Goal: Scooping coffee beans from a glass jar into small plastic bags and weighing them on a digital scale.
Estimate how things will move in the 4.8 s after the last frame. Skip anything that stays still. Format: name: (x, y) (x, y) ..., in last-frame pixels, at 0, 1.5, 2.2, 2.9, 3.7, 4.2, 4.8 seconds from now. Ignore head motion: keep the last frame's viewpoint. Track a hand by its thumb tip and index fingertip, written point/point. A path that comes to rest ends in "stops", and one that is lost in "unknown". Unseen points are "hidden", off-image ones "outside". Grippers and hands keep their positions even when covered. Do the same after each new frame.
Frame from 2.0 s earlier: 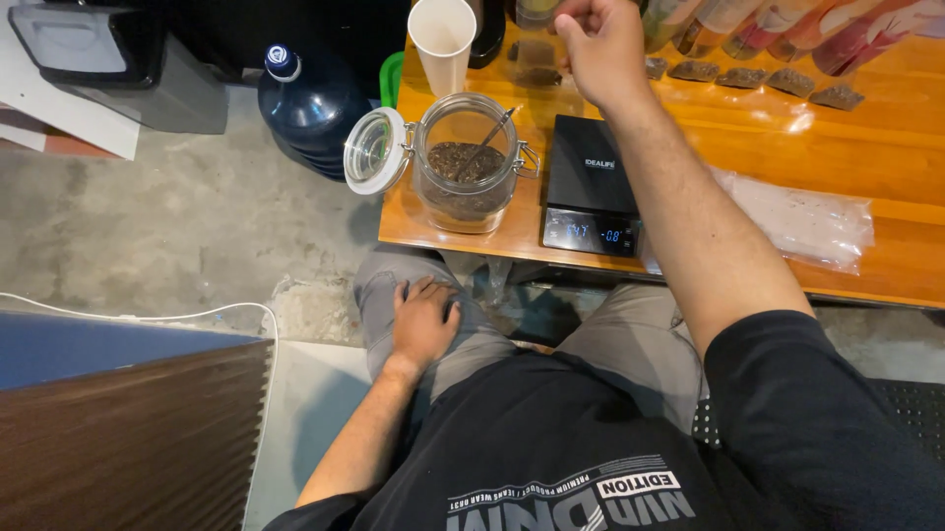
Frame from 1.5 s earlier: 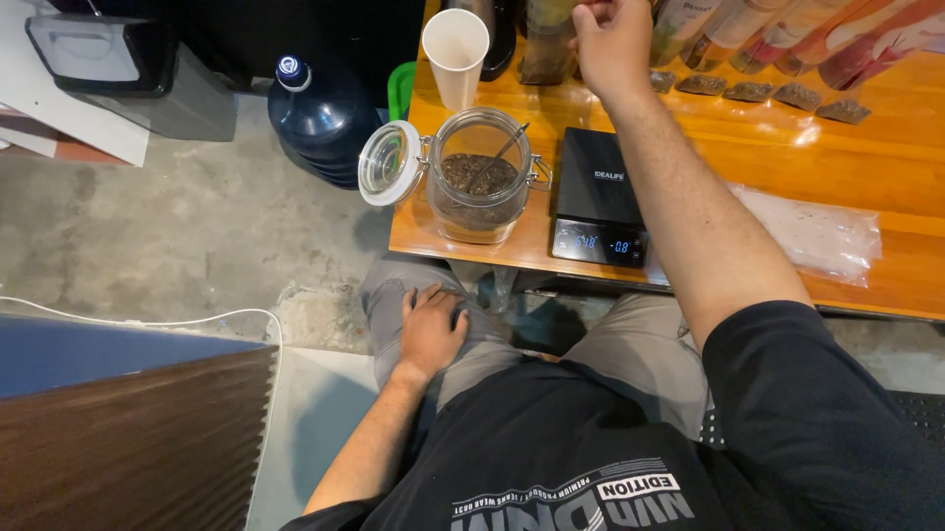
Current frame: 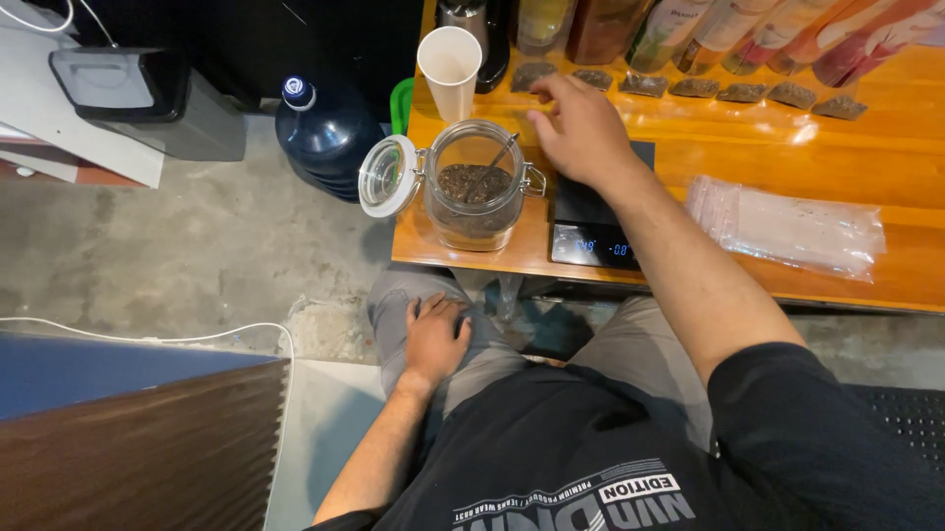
small clear plastic bag: hidden (713, 262) (467, 305) (450, 285) (419, 271) (418, 261) (409, 253)
long metal spoon: (496, 162) (496, 162) (496, 162) (496, 162) (485, 166) (479, 144) (510, 143)
left hand: (467, 321)/(466, 310) (558, 320)/(570, 306) (457, 287)/(463, 272) (475, 293)/(466, 294) (453, 304)/(427, 273) (454, 294)/(433, 268) (447, 287)/(435, 256)
right hand: (537, 114)/(536, 97) (733, 266)/(722, 256) (509, 317)/(501, 315) (582, 252)/(578, 242) (459, 176)/(462, 180) (484, 127)/(476, 136) (531, 95)/(513, 119)

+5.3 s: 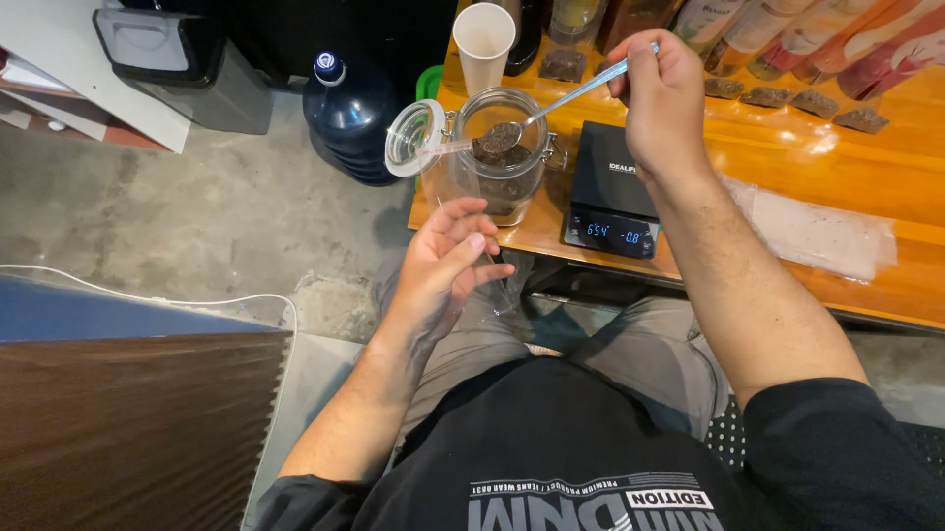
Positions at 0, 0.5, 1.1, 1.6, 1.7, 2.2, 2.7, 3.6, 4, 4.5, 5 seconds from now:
small clear plastic bag: (470, 221) (486, 229) (488, 232) (489, 230) (488, 227) (462, 212) (460, 220) (479, 223) (483, 228) (486, 226) (447, 205)
long metal spoon: (570, 96) (577, 51) (557, 90) (563, 75) (574, 51) (520, 121) (524, 131) (599, 55) (564, 72) (561, 75) (543, 98)
left hand: (483, 238)/(484, 206) (503, 228)/(508, 203) (474, 198)/(506, 185) (451, 195)/(500, 182) (449, 195)/(498, 179) (429, 209)/(462, 172) (418, 197)/(460, 171) (433, 193)/(484, 180) (438, 192)/(489, 178) (441, 191)/(491, 190) (465, 217)/(451, 167)
right hand: (639, 43)/(613, 60) outside (621, 21)/(595, 45) outside/(624, 16) outside/(659, 2) (534, 97)/(525, 107) (537, 96)/(524, 117) outside/(686, 10) outside/(613, 26) (646, 1)/(625, 29) (604, 37)/(581, 51)

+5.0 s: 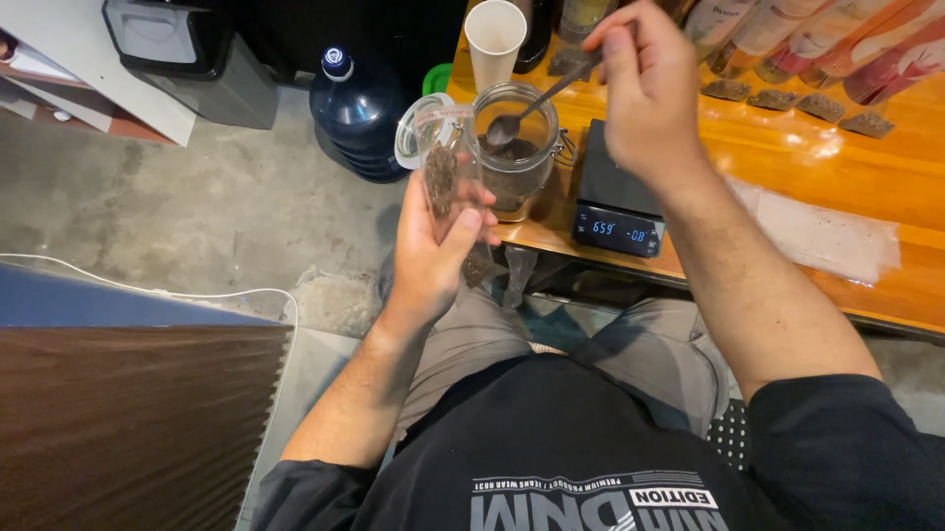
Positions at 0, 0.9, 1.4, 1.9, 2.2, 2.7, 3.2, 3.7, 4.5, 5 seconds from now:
small clear plastic bag: (456, 195) (468, 206) (476, 210) (489, 215) (489, 215) (450, 200) (512, 208) (640, 196) (803, 204) (539, 211)
long metal spoon: (554, 91) (573, 107) (620, 66) (584, 58) (563, 95) (581, 66) (531, 105) stops
left hand: (475, 207)/(462, 157) (469, 196)/(474, 164) (457, 189)/(485, 169) (467, 190)/(499, 175) (464, 187)/(499, 177) (433, 195)/(462, 159) (492, 197)/(534, 181) (626, 264)/(641, 247) (496, 283)/(501, 279) (535, 254)/(541, 256)
right hand: (617, 31)/(593, 45) (629, 58)/(609, 72) (702, 14)/(679, 28) outside/(649, 13) (624, 24)/(602, 49) (661, 1)/(635, 21) (546, 149)/(536, 135) (671, 186)/(683, 175) (769, 213)/(769, 211) (579, 178)/(572, 152)

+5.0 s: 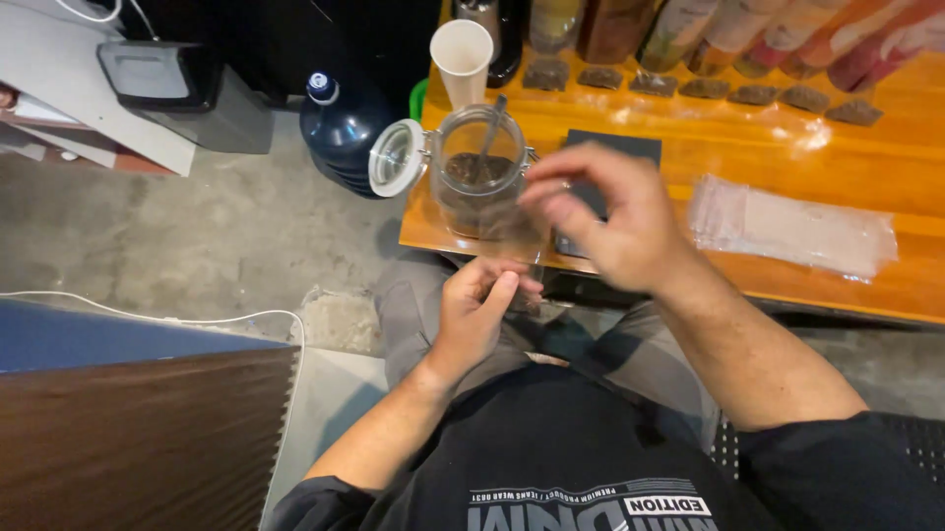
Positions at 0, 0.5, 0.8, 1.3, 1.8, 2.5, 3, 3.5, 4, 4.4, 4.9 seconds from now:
small clear plastic bag: (509, 236) (423, 237) (423, 237) (428, 232) (429, 228) (436, 229) (451, 228) (456, 235) stops
long metal spoon: (492, 130) (481, 139) (484, 142) (474, 146) (501, 143) (553, 105) (576, 59) (529, 96) (531, 98) (537, 98) (543, 102)
left hand: (513, 275)/(520, 277) (444, 267)/(450, 267) (443, 267)/(442, 268) (441, 264)/(431, 265) (445, 261)/(438, 266) (452, 261)/(455, 243) (446, 259)/(469, 245) (448, 256)/(477, 242) stops
right hand: (541, 205)/(532, 179) (480, 112)/(476, 92) (491, 126)/(487, 114) (471, 133)/(481, 140) (522, 90)/(509, 115) (611, 53)/(586, 72) (649, 5)/(624, 22) (577, 26)/(556, 56) (583, 28)/(559, 57) (589, 32)/(565, 59) (602, 39)/(579, 61)

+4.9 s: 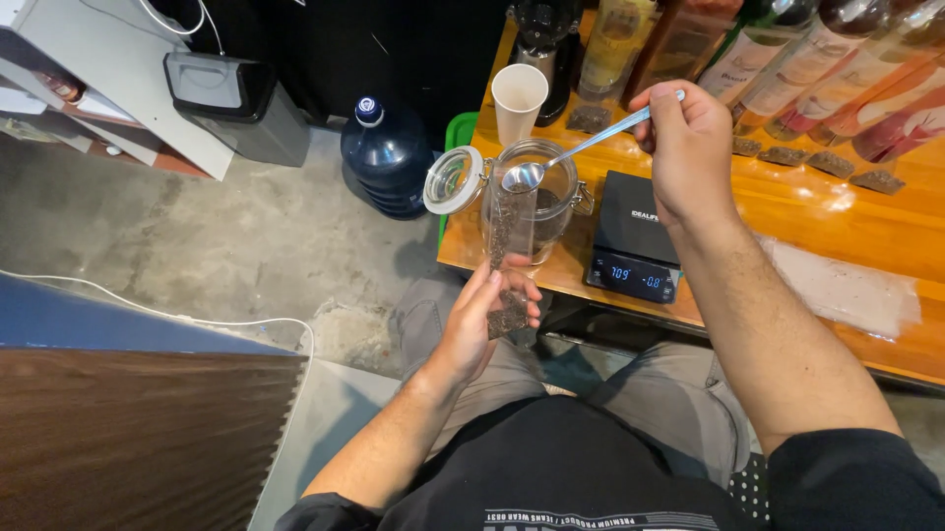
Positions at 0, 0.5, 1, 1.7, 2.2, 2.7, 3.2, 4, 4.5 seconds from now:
small clear plastic bag: (509, 254) (500, 248) (634, 289) (865, 252) (782, 251) (680, 253) (677, 262) (658, 261) (566, 235)
long metal spoon: (594, 140) (574, 154) (553, 174) stops
left hand: (500, 272)/(527, 262) (489, 271)/(517, 260) (605, 320)/(636, 308) (600, 350)/(610, 333) (608, 327)/(617, 304) (630, 315)/(631, 291) (623, 306)/(627, 288) (630, 316)/(624, 280) (567, 298)/(572, 278)
right hand: (660, 89)/(637, 107) (629, 121)/(617, 109) (653, 278)/(653, 284) (830, 258)/(832, 251) (754, 259)/(745, 257) (684, 275)/(675, 268) (674, 286)/(666, 278) (666, 276)/(658, 268) (591, 230)/(577, 205)

